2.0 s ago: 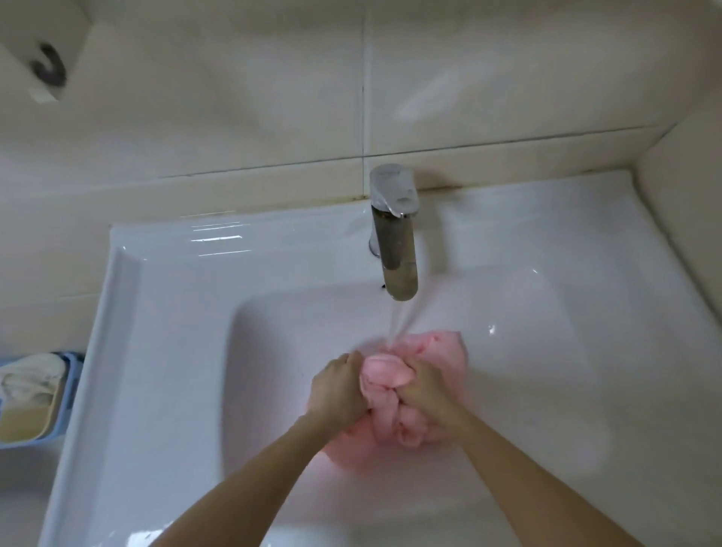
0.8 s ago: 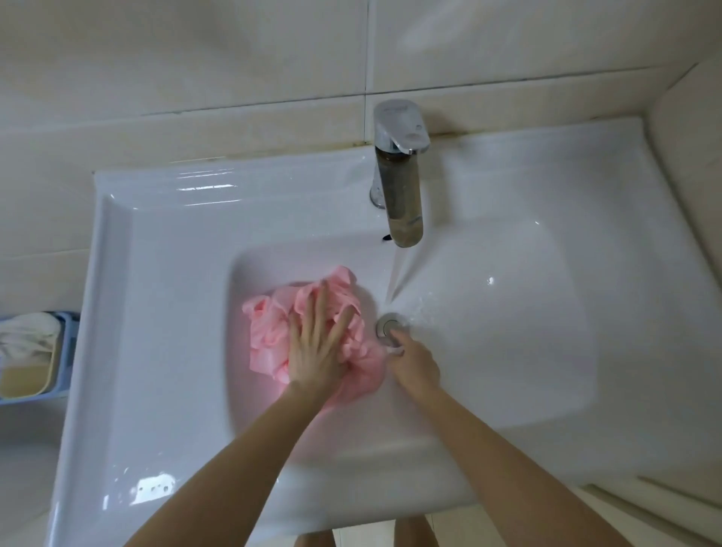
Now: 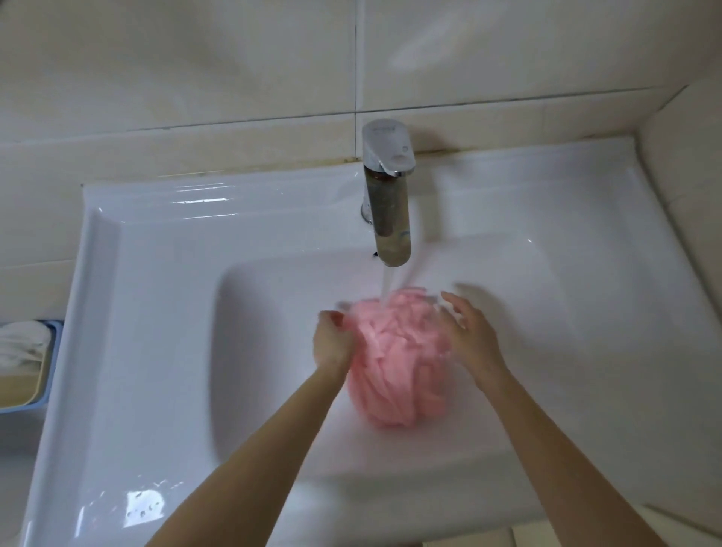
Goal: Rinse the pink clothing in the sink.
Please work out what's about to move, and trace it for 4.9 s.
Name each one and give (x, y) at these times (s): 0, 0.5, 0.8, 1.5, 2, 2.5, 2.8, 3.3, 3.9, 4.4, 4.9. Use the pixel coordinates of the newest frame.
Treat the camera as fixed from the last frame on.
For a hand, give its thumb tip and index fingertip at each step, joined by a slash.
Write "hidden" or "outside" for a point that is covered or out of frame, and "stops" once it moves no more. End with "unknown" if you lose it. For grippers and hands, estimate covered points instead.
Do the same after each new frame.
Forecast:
pink clothing: (396, 356) (375, 355) (374, 358) (374, 361) (371, 353) (387, 347) (388, 349) (382, 350) (381, 362) (379, 347) (390, 355)
left hand: (349, 328)/(344, 321) (401, 386)/(376, 319) (392, 383)/(370, 340) (375, 357)/(370, 339) (366, 314)/(366, 327) (374, 316)/(367, 309) (372, 316)/(366, 314) (377, 315)/(338, 317) (381, 357)/(373, 333) (372, 304)/(362, 301) (367, 349)/(352, 306)
right hand: (435, 307)/(440, 294) (367, 339)/(379, 321) (374, 329)/(386, 334) (383, 353)/(381, 330) (381, 306)/(388, 325) (359, 162)/(378, 139) (413, 142)/(407, 143) (378, 309)/(400, 294) (383, 347)/(390, 323) (387, 304)/(396, 306) (398, 328)/(418, 303)

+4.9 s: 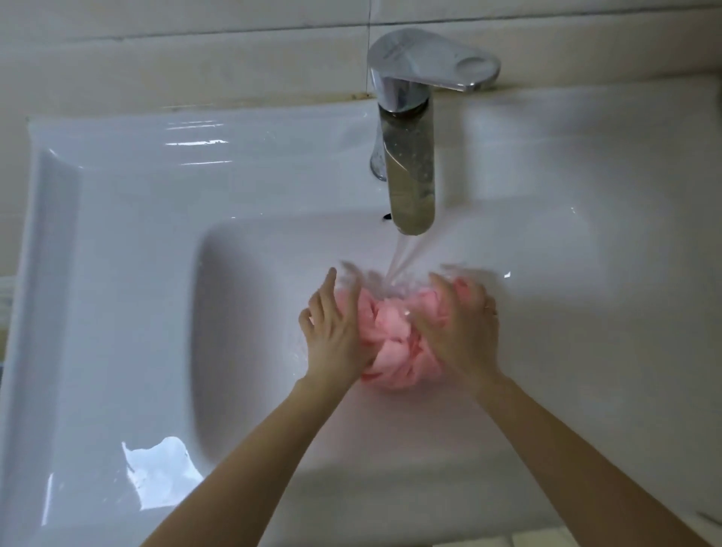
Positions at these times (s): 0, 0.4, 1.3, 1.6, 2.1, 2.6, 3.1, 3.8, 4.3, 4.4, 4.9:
pink clothing: (397, 333) (390, 336) (388, 345) (381, 348) (379, 331) (375, 346) (382, 328) (391, 330) (385, 341) (384, 340) (390, 312)
left hand: (371, 326)/(356, 277) (382, 315)/(373, 301) (395, 343)/(381, 302) (375, 320)/(371, 312) (397, 289)/(381, 300) (394, 390)/(375, 309) (377, 287)/(365, 288) (408, 365)/(366, 312) (369, 321)/(374, 305) (370, 316)/(378, 307) (389, 310)/(380, 308)
right hand: (408, 304)/(431, 275) (391, 305)/(404, 296) (379, 320)/(392, 286) (391, 301)/(404, 298) (410, 265)/(416, 265) (372, 339)/(382, 310) (398, 273)/(402, 289) (379, 337)/(395, 295) (387, 302)/(400, 297) (398, 292)/(403, 306) (429, 288)/(429, 279)

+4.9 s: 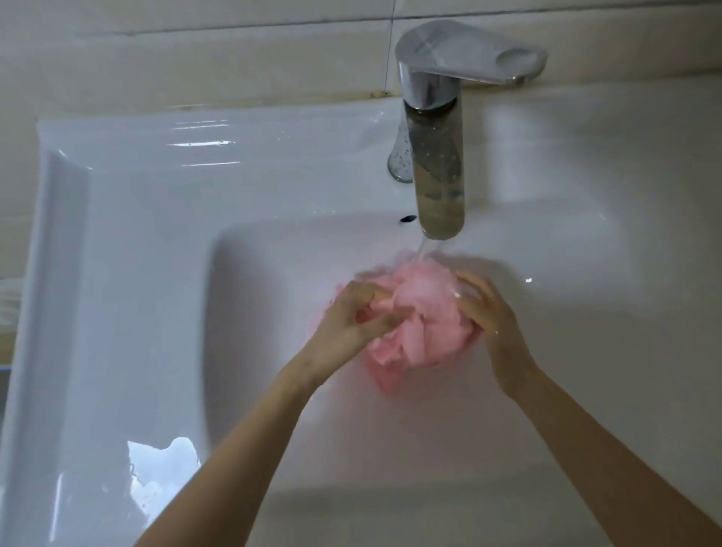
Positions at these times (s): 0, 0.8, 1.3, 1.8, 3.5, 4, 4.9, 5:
pink clothing: (408, 319) (402, 352) (402, 317) (400, 316) (373, 345) (359, 370) (374, 295) (382, 290)
left hand: (408, 317)/(398, 315) (391, 335)/(385, 324) (393, 304)/(378, 274) (389, 352)/(360, 289) unknown
right hand: (448, 294)/(448, 284) (400, 306)/(416, 303) (409, 266)/(414, 281) (493, 185)/(539, 38) (386, 313)/(378, 321) (316, 308)/(306, 326) (449, 245)/(407, 253) (463, 234)/(430, 244)

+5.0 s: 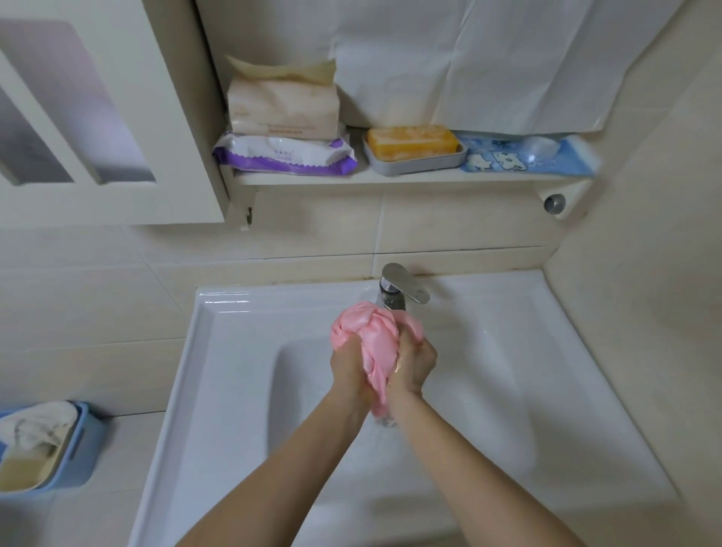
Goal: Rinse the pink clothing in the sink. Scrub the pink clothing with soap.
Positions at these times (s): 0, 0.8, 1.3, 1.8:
pink clothing: (376, 347) (365, 322) (350, 346) (322, 358)
orange soap bar: (412, 142) (412, 142) (412, 144) (354, 228)
gray soap dish: (414, 160) (414, 160) (415, 161) (358, 235)
right hand: (399, 331)/(388, 331) (414, 212)/(422, 188) (388, 178)/(400, 165) (353, 275)/(356, 269)

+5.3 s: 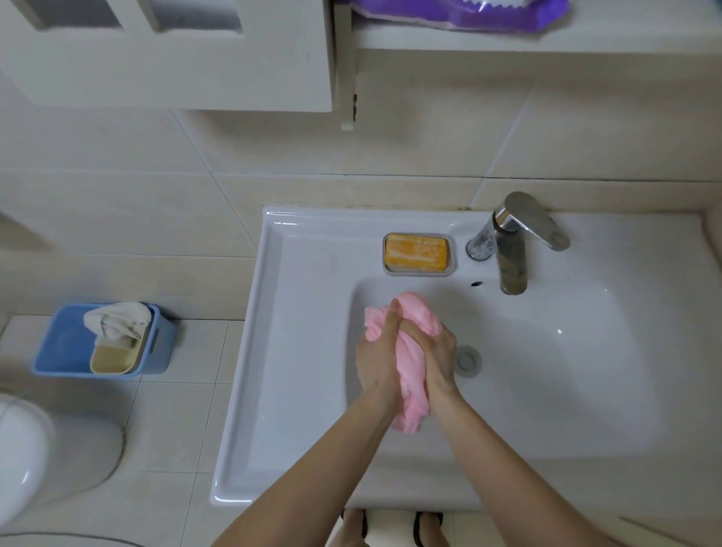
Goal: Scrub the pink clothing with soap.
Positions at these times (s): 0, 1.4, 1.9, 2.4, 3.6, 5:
pink clothing: (406, 355) hidden hidden (320, 311) (296, 304) (291, 324)
orange soap bar: (416, 253) (416, 253) (416, 253) (416, 253) (405, 251) (280, 311)

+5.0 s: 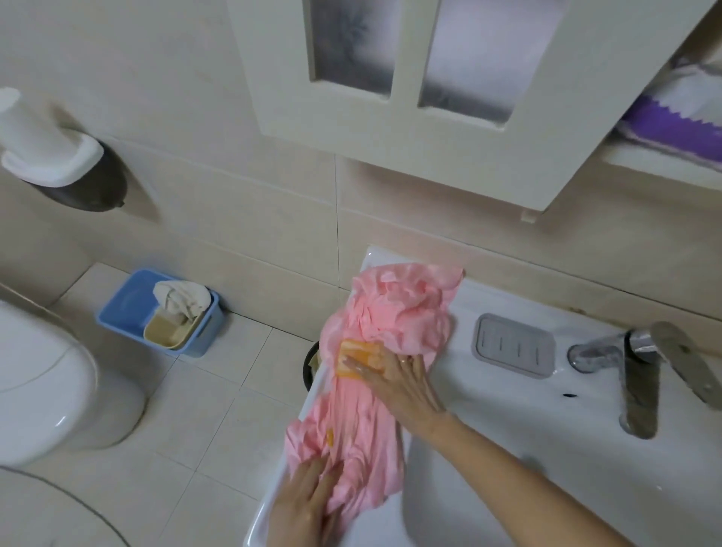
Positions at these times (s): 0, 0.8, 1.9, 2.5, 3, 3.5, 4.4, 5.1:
pink clothing: (370, 378) (375, 365) (370, 380) (358, 400) (351, 418) (364, 411) (380, 373) (372, 387)
orange soap bar: (361, 359) (441, 287) (439, 316) (332, 423) (415, 290) (408, 344) (369, 452) (377, 304)
left hand: (334, 460)/(340, 452) (374, 351)/(374, 328) (424, 423)/(382, 361) (322, 489)/(315, 449) (317, 488)/(307, 447) (340, 465)/(331, 454) (387, 499)/(352, 438) (367, 492)/(357, 443)
right hand: (397, 384)/(352, 356) (442, 295)/(446, 265) (437, 323)/(440, 297) (333, 440)/(313, 411) (411, 305)/(410, 277) (408, 361)/(404, 330) (366, 475)/(351, 437) (386, 319)/(368, 295)

